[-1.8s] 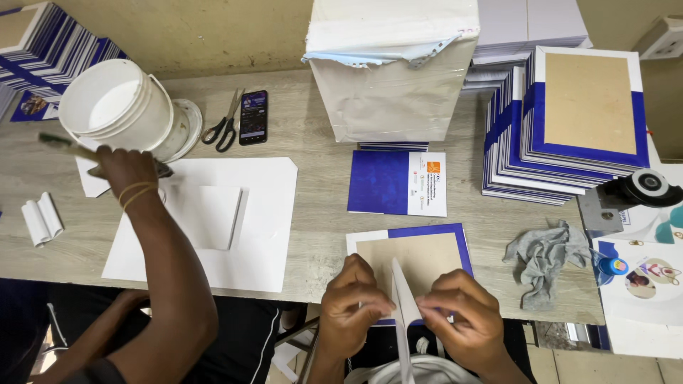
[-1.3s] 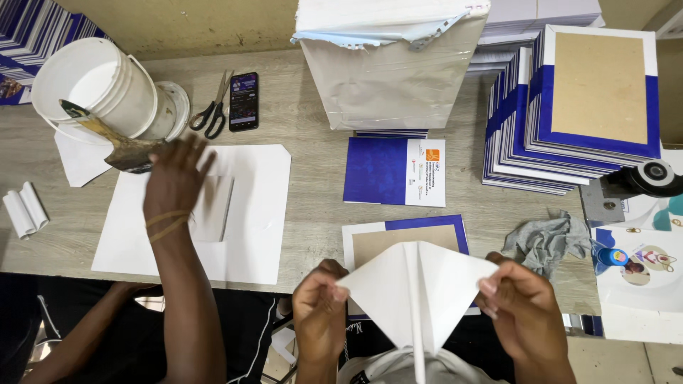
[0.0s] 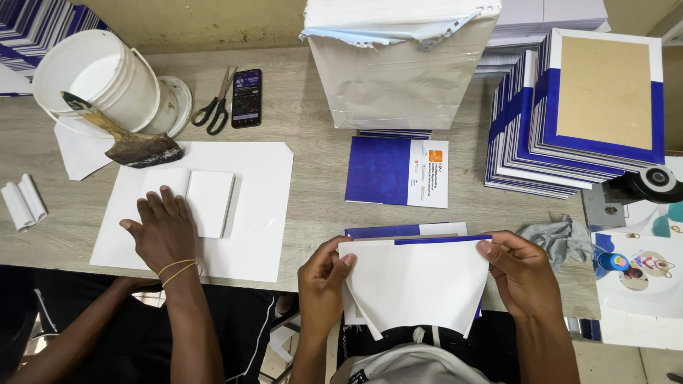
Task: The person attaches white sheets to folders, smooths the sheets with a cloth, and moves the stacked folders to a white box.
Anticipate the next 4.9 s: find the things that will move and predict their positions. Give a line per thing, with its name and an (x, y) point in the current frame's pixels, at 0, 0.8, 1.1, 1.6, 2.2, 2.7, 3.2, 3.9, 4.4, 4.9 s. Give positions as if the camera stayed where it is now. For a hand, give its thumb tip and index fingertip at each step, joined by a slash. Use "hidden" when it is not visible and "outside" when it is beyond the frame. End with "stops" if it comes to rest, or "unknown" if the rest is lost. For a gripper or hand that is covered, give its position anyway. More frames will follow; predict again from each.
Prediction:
grey cloth: (557, 239) (557, 239) (557, 239) (557, 239) (557, 239) (557, 239) (557, 239) (557, 239) (548, 249) (383, 293)
white sheet: (414, 286) (407, 307) (404, 307) (427, 313) (426, 317) (399, 283) (434, 244) (432, 255) (431, 278) (435, 266)
blue and white folder board: (414, 279) (409, 302) (406, 302) (427, 309) (426, 313) (400, 281) (435, 243) (432, 255) (431, 278) (435, 266)
left hand: (354, 262)/(354, 246) (329, 276)/(337, 270) (326, 279)/(327, 264) (345, 287)/(356, 278) (351, 289)/(354, 299) (324, 262)/(315, 295) (367, 273)/(372, 260) (354, 290)/(352, 318) (349, 283)/(356, 286) (449, 335)/(461, 325)
right hand: (483, 251)/(480, 247) (490, 270)/(495, 275) (489, 267)/(493, 273) (506, 270)/(507, 272) (504, 275)/(504, 277) (470, 290)/(499, 317) (509, 276)/(497, 309) (495, 306)/(493, 341) (551, 265)/(548, 251) (387, 303)/(389, 290)

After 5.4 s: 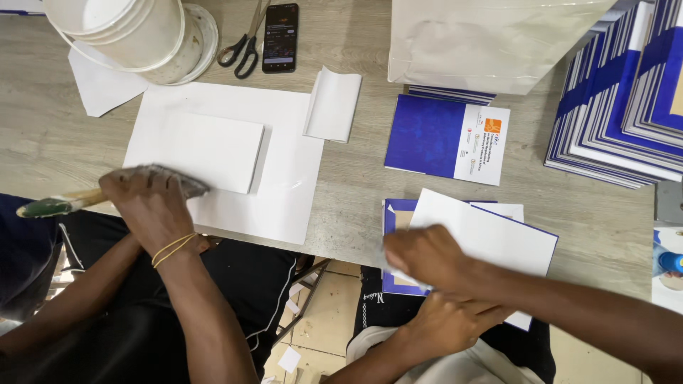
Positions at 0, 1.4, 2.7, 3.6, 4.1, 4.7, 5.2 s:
grey cloth: (403, 273) (524, 357) (567, 324) (616, 242) stops
white sheet: (480, 254) (462, 251) (474, 251) (478, 203) (453, 142) stops
blue and white folder board: (480, 254) (462, 251) (474, 251) (478, 203) (453, 142) stops
white sheet: (333, 106) (333, 106) (333, 106) (333, 106) (337, 104) (399, 183) (471, 295)
left hand: (489, 314)/(510, 316) (496, 309)/(475, 263) (354, 239)/(366, 203) (427, 180)/(395, 141) (324, 79)/(319, 78) (372, 169)/(374, 174) (458, 276)/(455, 281)
right hand: (404, 244)/(404, 253) (531, 342)/(543, 364) (562, 312)/(588, 334) (541, 228)/(544, 205) (553, 217)/(545, 210) (538, 248)/(542, 236) (492, 280)/(499, 275)

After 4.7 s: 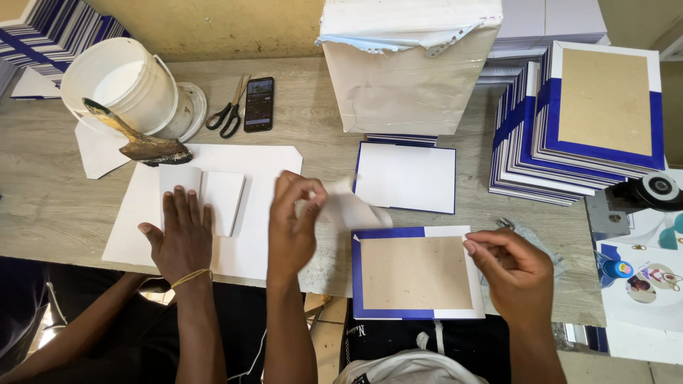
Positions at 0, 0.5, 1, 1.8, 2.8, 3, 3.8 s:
white sheet: (350, 208) (418, 299) (411, 286) (419, 273) (429, 297) (426, 299) (441, 302)
blue and white folder board: (416, 272) (416, 272) (416, 272) (412, 266) (419, 295) (419, 296) (428, 302)
left hand: (323, 196)/(328, 202) (394, 276)/(396, 283) (342, 259)/(341, 271) (369, 263)/(345, 239) (359, 269)/(363, 263) (355, 269)/(361, 264) (367, 279)/(369, 254)
right hand: (470, 254)/(471, 244) (433, 283)/(438, 279) (483, 273)/(489, 282) (470, 257)/(478, 237) (503, 267)/(500, 272) (503, 271)/(502, 270) (515, 265)/(510, 264)

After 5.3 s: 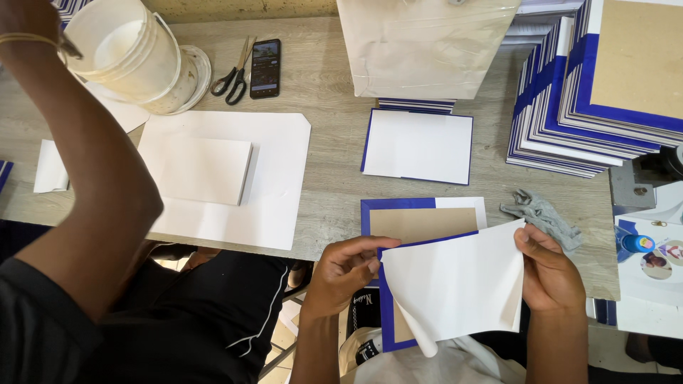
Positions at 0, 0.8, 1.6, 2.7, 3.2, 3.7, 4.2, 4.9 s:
white sheet: (454, 286) (458, 288) (465, 270) (439, 275) (438, 280) (410, 248) (437, 212) (423, 222)
blue and white folder board: (448, 286) (447, 288) (457, 268) (437, 271) (436, 276) (408, 246) (436, 212) (423, 222)
left hand: (381, 266)/(396, 252) (380, 255)/(390, 247) (414, 251)/(377, 229) (366, 241)/(370, 237) (360, 244)/(369, 241) (326, 228)/(333, 226) (374, 251)/(365, 216) (363, 239)/(364, 215)
right hand: (519, 241)/(517, 237) (520, 243)/(523, 240) (535, 249)/(530, 243) (530, 255)/(530, 254) (529, 250)/(521, 258) (487, 277)/(495, 291) (519, 264)/(506, 246) (527, 240)/(538, 217)

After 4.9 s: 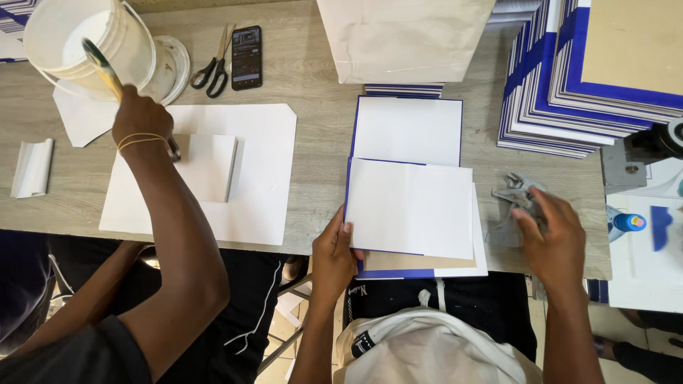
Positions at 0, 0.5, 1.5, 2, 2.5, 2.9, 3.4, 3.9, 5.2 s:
grey cloth: (516, 205) (510, 184) (351, 186) (350, 185) (459, 220) (469, 190) (468, 187) (430, 193) (393, 180)
white sheet: (410, 209) (414, 216) (416, 219) (416, 220) (416, 214) (419, 211) (417, 207) (427, 228) (418, 229)
blue and white folder board: (410, 209) (413, 215) (411, 217) (413, 218) (414, 211) (419, 209) (417, 207) (426, 227) (414, 227)
left hand: (350, 229)/(351, 204) (434, 268)/(420, 240) (470, 273)/(446, 221) (472, 273)/(447, 224) (476, 275)/(427, 216) (472, 277)/(431, 216) (410, 160)/(386, 161) (386, 194)/(377, 191) (438, 289)/(427, 248)
right hand: (516, 222)/(527, 198) (506, 188)/(528, 180) (363, 170)/(365, 179) (360, 165)/(367, 176) (478, 208)/(486, 234) (486, 177)/(495, 201) (480, 165)/(485, 186) (423, 225)/(431, 215) (419, 205)/(416, 202)

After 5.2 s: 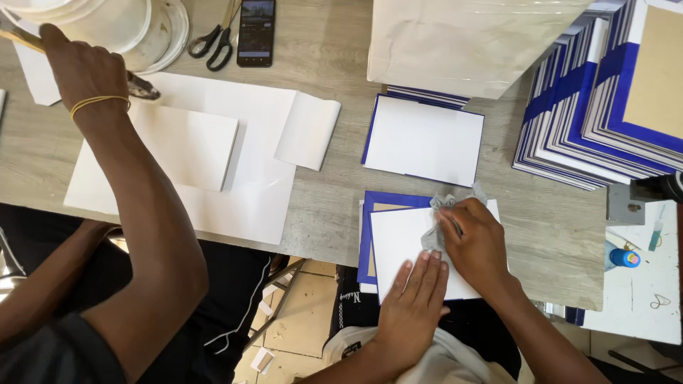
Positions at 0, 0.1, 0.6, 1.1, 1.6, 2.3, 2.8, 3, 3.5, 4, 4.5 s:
grey cloth: (448, 219) (413, 244) (383, 251) (440, 237) (532, 271) (593, 258) stops
white sheet: (435, 254) (442, 256) (443, 253) (446, 252) (438, 249) (442, 254) (484, 170) hidden hidden hidden hidden
blue and white folder board: (435, 254) (442, 256) (443, 253) (447, 251) (441, 248) (443, 255) (485, 170) (440, 136) (433, 142) stops
white sheet: (307, 130) (307, 130) (307, 130) (307, 130) (307, 130) (307, 130) (307, 130) (307, 130) (316, 125) (346, 160) (447, 295)
left hand: (450, 319)/(446, 277) (434, 308)/(445, 299) (430, 312)/(434, 324) (435, 302)/(446, 300) (447, 305)/(447, 300) (356, 243)/(362, 220) (383, 162)/(393, 154) (381, 164)/(385, 147) (310, 122)/(302, 118) (339, 164)/(340, 163) (438, 292)/(438, 288)
right hand: (439, 229)/(436, 225) (416, 253)/(408, 246) (380, 261)/(383, 266) (421, 248)/(421, 250) (505, 275)/(505, 280) (496, 248)/(492, 242) (552, 197)/(551, 187) (492, 185)/(488, 162) (503, 189)/(497, 158) (514, 218)/(519, 201) (458, 296)/(459, 288)

